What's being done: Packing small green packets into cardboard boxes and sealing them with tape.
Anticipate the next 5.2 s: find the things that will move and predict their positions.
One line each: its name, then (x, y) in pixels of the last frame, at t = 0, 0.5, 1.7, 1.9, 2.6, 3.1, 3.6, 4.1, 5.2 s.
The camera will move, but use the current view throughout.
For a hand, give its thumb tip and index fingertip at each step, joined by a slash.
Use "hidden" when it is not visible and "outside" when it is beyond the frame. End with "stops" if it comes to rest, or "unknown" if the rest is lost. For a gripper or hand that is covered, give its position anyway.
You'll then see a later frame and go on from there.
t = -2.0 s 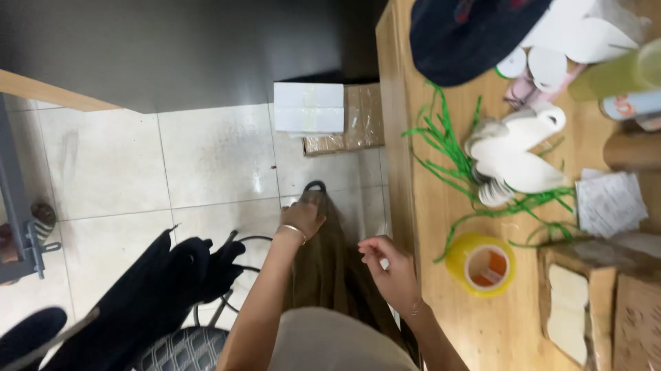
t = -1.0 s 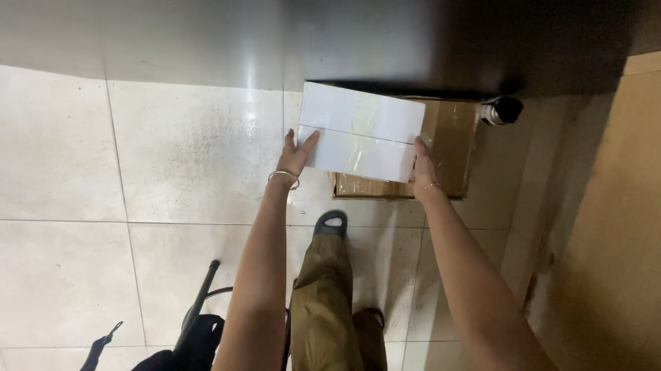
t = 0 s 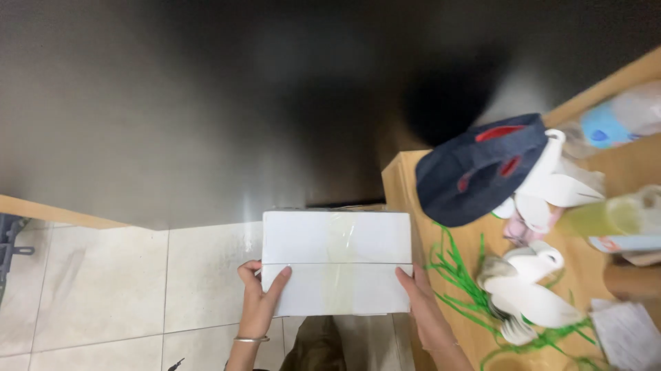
white cardboard box: (337, 263) outside outside outside outside outside outside outside outside
left hand: (286, 270)/(262, 267) outside/(473, 352) outside outside outside outside outside outside outside
right hand: (401, 272)/(401, 258) outside outside outside unknown

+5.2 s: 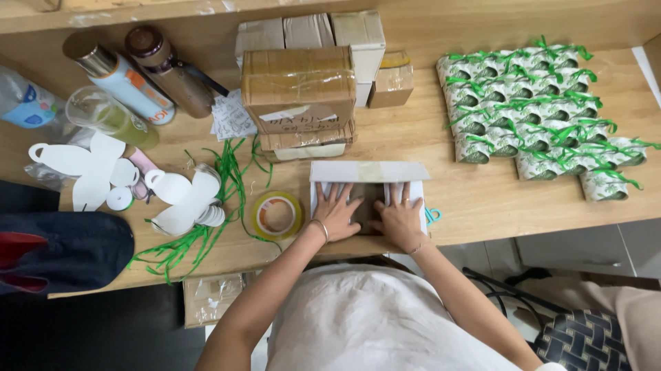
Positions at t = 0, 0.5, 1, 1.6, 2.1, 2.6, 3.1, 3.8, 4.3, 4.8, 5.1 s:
white cardboard box: (368, 201) (371, 190) (364, 181) (359, 177) (364, 174) (350, 184) (358, 188) (357, 188) (365, 177) (365, 181) (358, 178)
green and white ribboned packet: (537, 165) (537, 165) (537, 165) (537, 165) (537, 165) (537, 165) (537, 165) (531, 152) (437, 130) (335, 177) (327, 166)
left hand: (356, 229)/(360, 200) (343, 201)/(357, 171) (305, 183)/(305, 158) (321, 192)/(306, 185) (344, 213)/(327, 158) (336, 238)/(340, 169) (339, 239)/(343, 170) (356, 211)/(337, 154) (340, 194)/(337, 138) (327, 193)/(325, 150) (334, 200)/(329, 164)
right hand: (375, 224)/(377, 204) (420, 195)/(413, 171) (423, 181)/(426, 152) (421, 169)/(426, 158) (384, 195)/(382, 186) (371, 144)/(367, 104) (370, 140)/(379, 91) (540, 152)/(541, 146) (450, 124)/(459, 112) (339, 173)/(334, 168) (334, 171)/(328, 154)

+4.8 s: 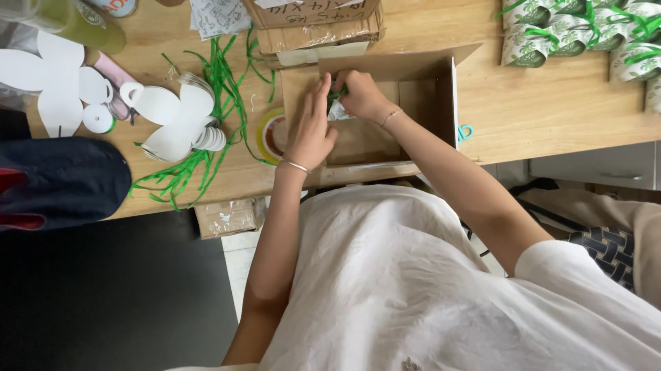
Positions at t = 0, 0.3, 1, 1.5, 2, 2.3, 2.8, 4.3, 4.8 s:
white cardboard box: (377, 115) (368, 109) (358, 134) (346, 137) (367, 118) (387, 100) (389, 87) (353, 119) (365, 117)
green and white ribboned packet: (339, 105) (328, 92) (341, 96) stops
green and white ribboned packet: (654, 96) (654, 96) outside (655, 97) outside (568, 38) (347, 119) (342, 133) (342, 133)
green and white ribboned packet: (633, 62) (633, 62) (633, 62) (633, 62) (633, 62) hidden hidden (640, 63) (631, 80)
left hand: (328, 128)/(328, 73) (337, 136)/(332, 90) (360, 169)/(346, 122) (341, 168)/(333, 140) (358, 189)/(351, 163) (368, 176)/(374, 156) (362, 179)/(368, 152) (364, 153)/(343, 144) (379, 157)/(356, 141)
right hand: (344, 98)/(338, 92) (338, 97)/(331, 74) outside outside outside (600, 39)/(620, 42) (353, 115)/(366, 115) outside (655, 66)/(657, 56)

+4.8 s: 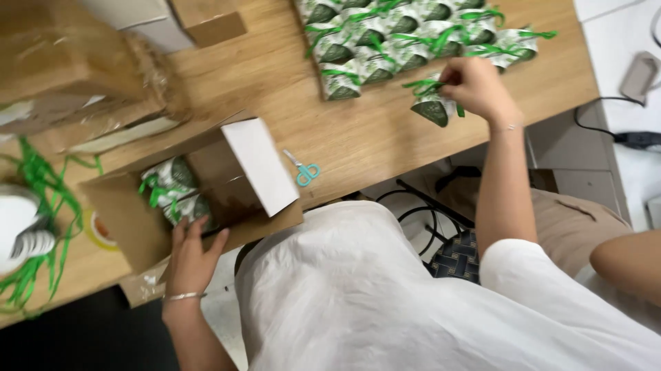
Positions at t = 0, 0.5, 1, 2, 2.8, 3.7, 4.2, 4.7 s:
white cardboard box: (201, 196) (209, 187) (202, 179) (195, 199) (209, 183) (207, 177) (203, 189) (201, 198)
green and white ribboned packet: (435, 101) (199, 173) (192, 161) (200, 156) stops
green and white ribboned packet: (487, 56) (487, 56) (487, 56) (479, 69) (384, 72) (225, 194) (225, 187) (225, 187)
green and white ribboned packet: (518, 45) (518, 45) (518, 45) (518, 45) (518, 45) (518, 45) (518, 45) (508, 57)
left hand: (223, 233)/(202, 219) (227, 237)/(216, 220) (234, 239)/(222, 216) (244, 249)/(217, 230) (259, 232)/(232, 221) (249, 232)/(235, 229) (244, 237)/(233, 211) (254, 259)/(226, 227)
right hand: (443, 89)/(443, 81) (218, 154)/(205, 145) (200, 158)/(188, 149) (504, 65)/(503, 43) (391, 58)/(406, 58) (216, 183)/(216, 174) (283, 162)/(279, 140) (507, 53)/(529, 29)

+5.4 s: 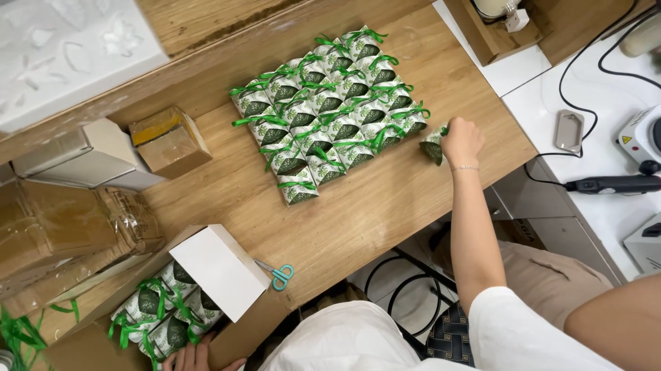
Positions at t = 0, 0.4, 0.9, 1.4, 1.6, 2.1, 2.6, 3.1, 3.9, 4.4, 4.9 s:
white cardboard box: (186, 304) (181, 305) (195, 283) (198, 279) (196, 278) (197, 284) (187, 290) (188, 282) (194, 276) (154, 315) (182, 285)
green and white ribboned packet: (435, 145) (338, 188) (149, 342) (208, 233) (208, 236) (197, 249) stops
green and white ribboned packet: (297, 185) (297, 185) (297, 185) (297, 185) (297, 185) (297, 185) (297, 185) (269, 189) (220, 273) (140, 340) (140, 340)
left hand: (245, 356)/(209, 335) (248, 349)/(215, 328) (249, 341)/(225, 305) (243, 344)/(222, 310) (242, 344)/(221, 311) (243, 345)/(221, 313) (237, 344)/(218, 317) (238, 338)/(219, 312) (238, 341)/(215, 311) (76, 355)/(41, 350) (175, 312)/(169, 296)
right hand: (453, 134)/(450, 128) (350, 176)/(359, 166) (156, 321)/(155, 312) (207, 229)/(211, 221) (207, 234)/(206, 223) (207, 260)/(201, 243) (325, 166)/(321, 153) (283, 168)/(288, 165) (238, 259)/(243, 242) (257, 285)/(229, 284) (253, 304)/(241, 294)

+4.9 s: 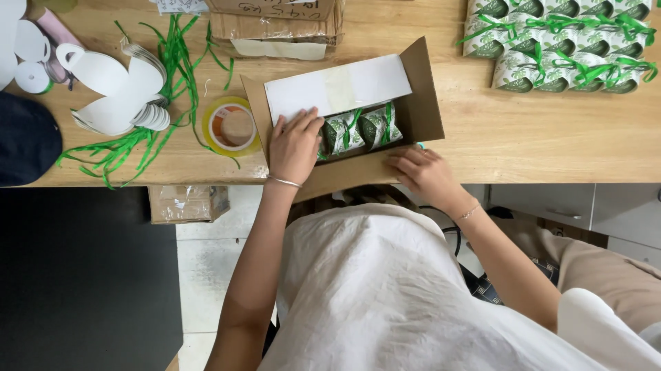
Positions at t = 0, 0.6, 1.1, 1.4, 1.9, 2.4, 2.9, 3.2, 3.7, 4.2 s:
white cardboard box: (343, 115) (343, 117) (339, 114) (344, 112) (340, 115) (347, 113) (339, 124) (337, 123) (338, 126) (345, 145)
yellow tape roll: (231, 126) (231, 126) (231, 126) (231, 126) (231, 126) (231, 126) (231, 126) (229, 130) (233, 124) (278, 143)
left hand: (319, 136)/(322, 118) (288, 82)/(287, 75) (278, 43)/(279, 44) (313, 74)/(292, 55) (309, 81)/(261, 67) (300, 109)/(271, 74) (273, 129)/(284, 113) (274, 140)/(261, 120) (256, 147)/(242, 139) (327, 169)/(287, 140)
right hand: (394, 173)/(391, 157) (394, 182)/(395, 170) (390, 160)/(392, 128) (396, 192)/(382, 141) (390, 186)/(378, 142) (382, 126)/(402, 91) (375, 128)/(395, 88) (375, 130)/(372, 106) (380, 131)/(375, 110) (376, 118)/(376, 96)

